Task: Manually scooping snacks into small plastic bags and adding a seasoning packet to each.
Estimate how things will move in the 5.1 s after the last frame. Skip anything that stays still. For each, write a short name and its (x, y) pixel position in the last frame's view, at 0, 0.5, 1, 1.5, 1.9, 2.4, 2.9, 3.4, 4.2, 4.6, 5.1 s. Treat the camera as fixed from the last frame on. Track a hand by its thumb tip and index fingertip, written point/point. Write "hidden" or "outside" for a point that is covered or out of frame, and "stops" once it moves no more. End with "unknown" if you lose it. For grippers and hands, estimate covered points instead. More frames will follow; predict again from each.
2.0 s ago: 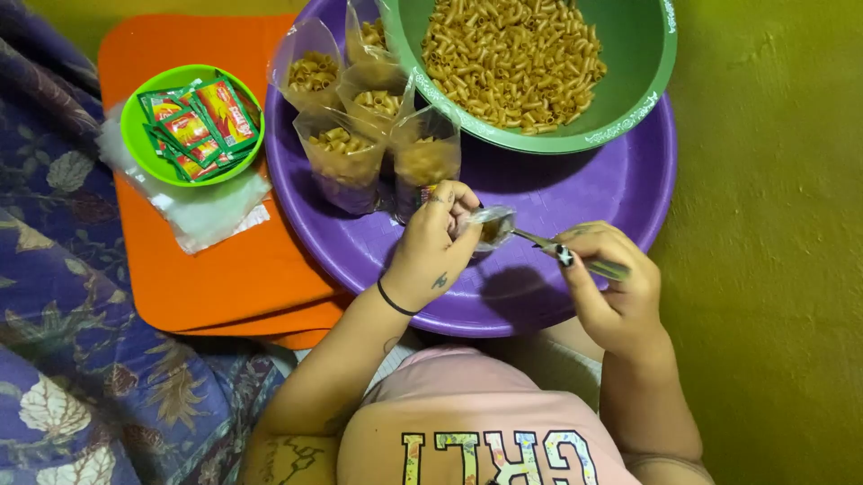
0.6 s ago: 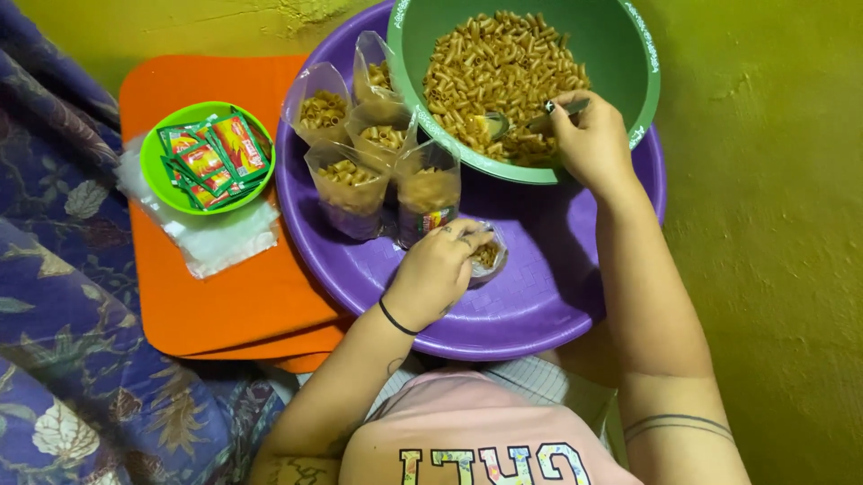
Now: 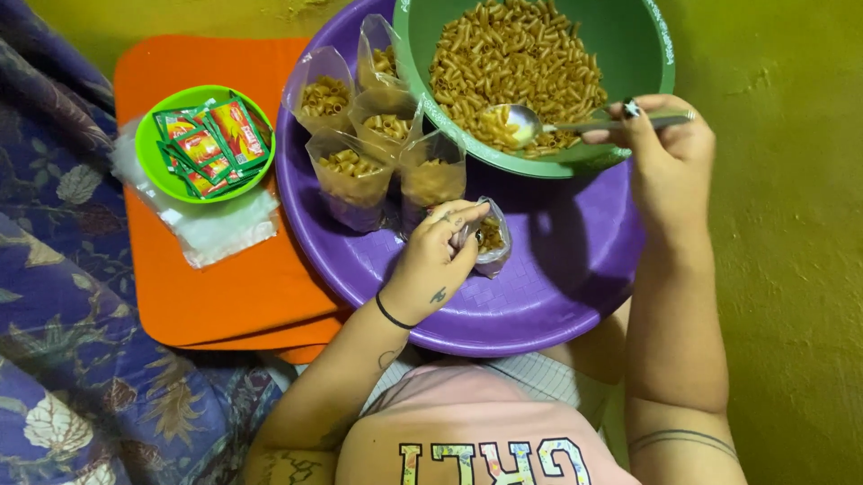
metal spoon: (580, 127) (577, 212) (601, 163) (573, 115) (573, 115) (573, 115) (573, 115) (561, 122) (575, 73) (559, 102) (577, 108)
small clear plastic snack bag: (488, 240) (488, 242) (489, 237) (482, 259) (476, 269) (477, 269) (484, 248) stops
small brown snack piece: hidden hidden (500, 194) (500, 194) (500, 194) (512, 214) hidden hidden hidden hidden hidden
left hand: (472, 243)/(487, 211) (472, 245)/(480, 216) (470, 245)/(488, 211) (460, 277)/(487, 246) (448, 278)/(471, 246) (449, 277)/(472, 243) (471, 252)/(494, 219) (470, 252)/(488, 218) (471, 252)/(490, 220) (484, 256)/(485, 236) (481, 255)/(494, 235)
right hand: (628, 111)/(630, 105) (623, 220)/(622, 211) (639, 201)/(641, 186) (590, 195)/(624, 166) (530, 232)/(527, 226) (514, 224)/(508, 215) (496, 259)/(494, 253) (585, 118)/(569, 105) (610, 69)/(606, 59) (594, 95)/(591, 93) (626, 90)/(630, 84)

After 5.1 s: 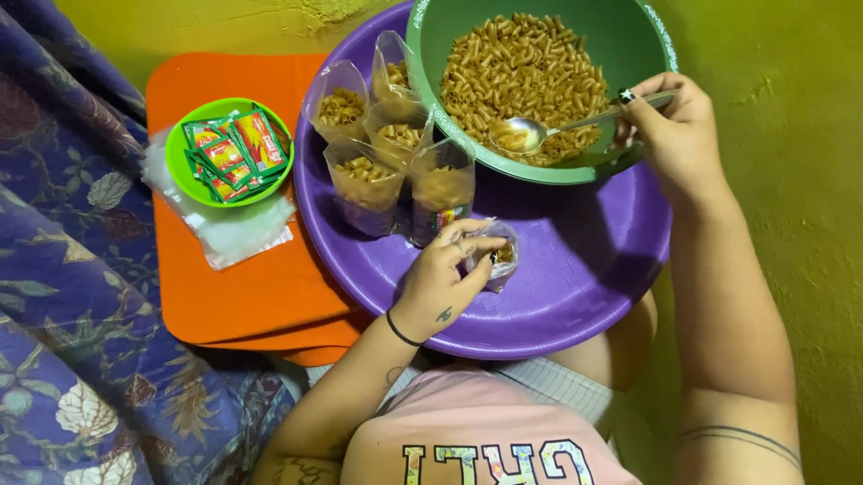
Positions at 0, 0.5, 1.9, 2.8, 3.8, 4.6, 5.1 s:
metal spoon: (580, 123) (587, 205) (553, 265) (564, 268) (634, 242) (578, 264) (550, 267)
green and red seasoning packet: hidden hidden hidden hidden hidden (239, 130) (328, 215)
left hand: (488, 264)/(501, 245) (475, 262)/(484, 226) (480, 266)/(490, 228) (473, 254)/(455, 252) (457, 267)/(446, 239) (292, 147)/(261, 143) (341, 218)/(325, 197)
right hand: (628, 105)/(632, 98) (634, 187)/(634, 187) (578, 279)/(574, 280) (589, 282)/(581, 280) (676, 239)/(683, 240) (593, 242)/(620, 218) (557, 239)/(565, 205)

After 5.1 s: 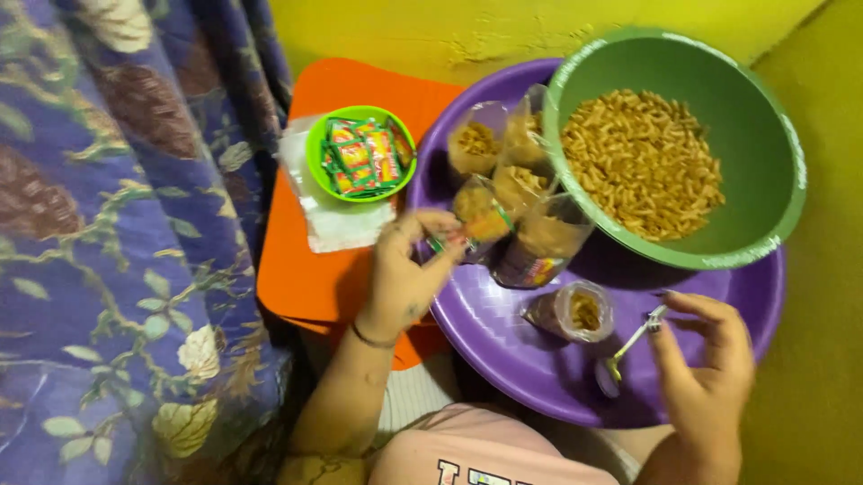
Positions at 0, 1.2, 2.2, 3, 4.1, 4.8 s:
metal spoon: (631, 342) (631, 342) (631, 342) (631, 342) (631, 342) (612, 350)
small clear plastic snack bag: (572, 313) (581, 327) (567, 345) (548, 335) (577, 341) (593, 338)
green and red seasoning packet: (450, 242) (628, 323) (603, 327) hidden hidden hidden
left hand: (460, 248)/(455, 226) (580, 356)/(574, 339) (562, 332)/(559, 317) (547, 340)/(551, 329) (578, 322)/(578, 320) (585, 334)/(606, 316)
right hand: (657, 331)/(677, 301) (650, 330)/(649, 329) (621, 321)/(633, 330) (551, 356)/(548, 351) (606, 352)/(611, 334) (618, 340)/(645, 320)

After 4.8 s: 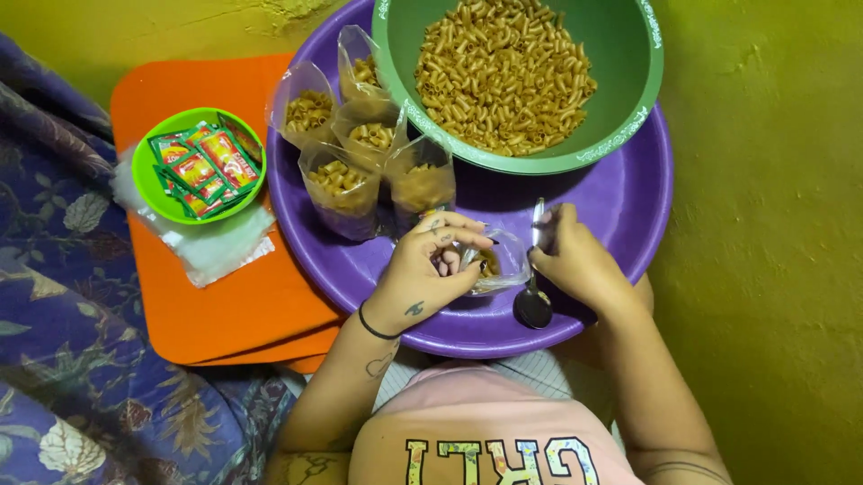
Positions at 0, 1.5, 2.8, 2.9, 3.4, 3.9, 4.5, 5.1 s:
metal spoon: (534, 263) (561, 279) (529, 297) (552, 296) (609, 102) (541, 92) (596, 176) (558, 260)
left hand: (477, 268)/(489, 243) (487, 273)/(476, 234) (490, 269)/(476, 233) (484, 261)/(475, 233) (488, 271)/(491, 257) (470, 265)/(494, 241) (463, 263)/(487, 232) (461, 265)/(485, 231)
right hand: (531, 254)/(551, 224) (568, 289)/(573, 270) (537, 301)/(547, 288) (562, 295)/(568, 281) (622, 104)/(625, 102) (577, 72)/(577, 68) (659, 166)/(646, 158) (613, 284)/(594, 264)

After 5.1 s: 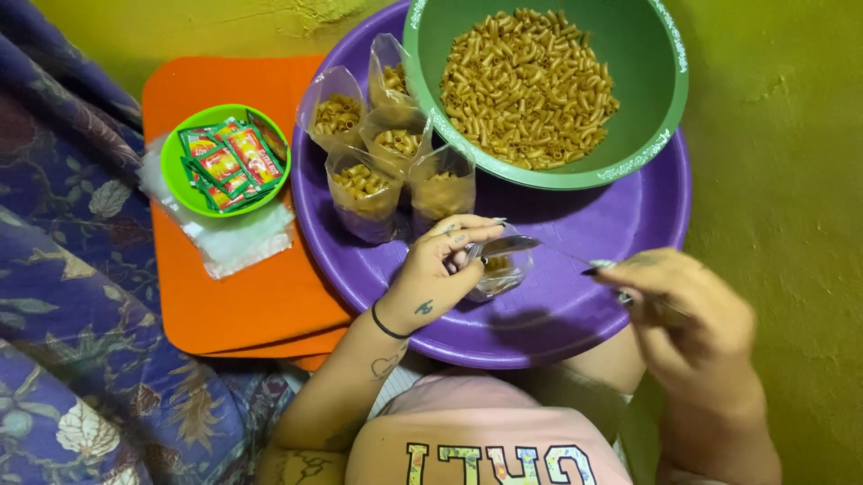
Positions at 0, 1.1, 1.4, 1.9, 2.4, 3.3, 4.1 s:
metal spoon: (583, 261) (543, 271) (542, 277) (552, 276) (540, 280) (556, 282) (539, 286)
left hand: (476, 268)/(502, 235) (488, 310)/(450, 230) (482, 300)/(469, 222) (492, 296)/(478, 236) (492, 306)/(481, 233) (494, 300)/(495, 258) (497, 294)/(492, 255)
right hand: (629, 294)/(613, 272) (561, 298)/(550, 282) (562, 302)/(549, 286) (575, 309)/(571, 290) (557, 308)/(545, 290) (570, 305)/(568, 291) (553, 319)/(540, 295)

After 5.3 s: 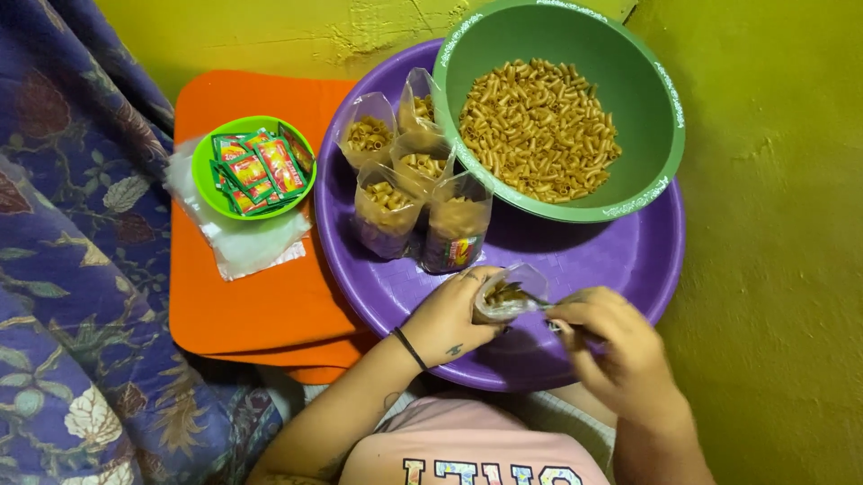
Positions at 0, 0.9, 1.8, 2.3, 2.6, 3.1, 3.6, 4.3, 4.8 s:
metal spoon: (545, 307) (588, 176) (625, 230) (601, 299) (550, 316) (544, 313) (555, 316) (544, 319) (557, 324)
left hand: (496, 329)/(503, 277) (513, 336)/(501, 265) (509, 329)/(500, 269) (490, 294)/(485, 252) (476, 289)/(495, 283) (495, 288)/(500, 272) (483, 294)/(515, 270) (484, 300)/(513, 271) (485, 302)/(517, 273)
right hand: (563, 333)/(552, 314) (622, 161)/(612, 165) (679, 217)/(682, 210) (648, 346)/(649, 326) (568, 347)/(562, 328) (557, 337)/(556, 325) (574, 342)/(574, 330) (552, 336)/(549, 327) (566, 343)/(566, 329)

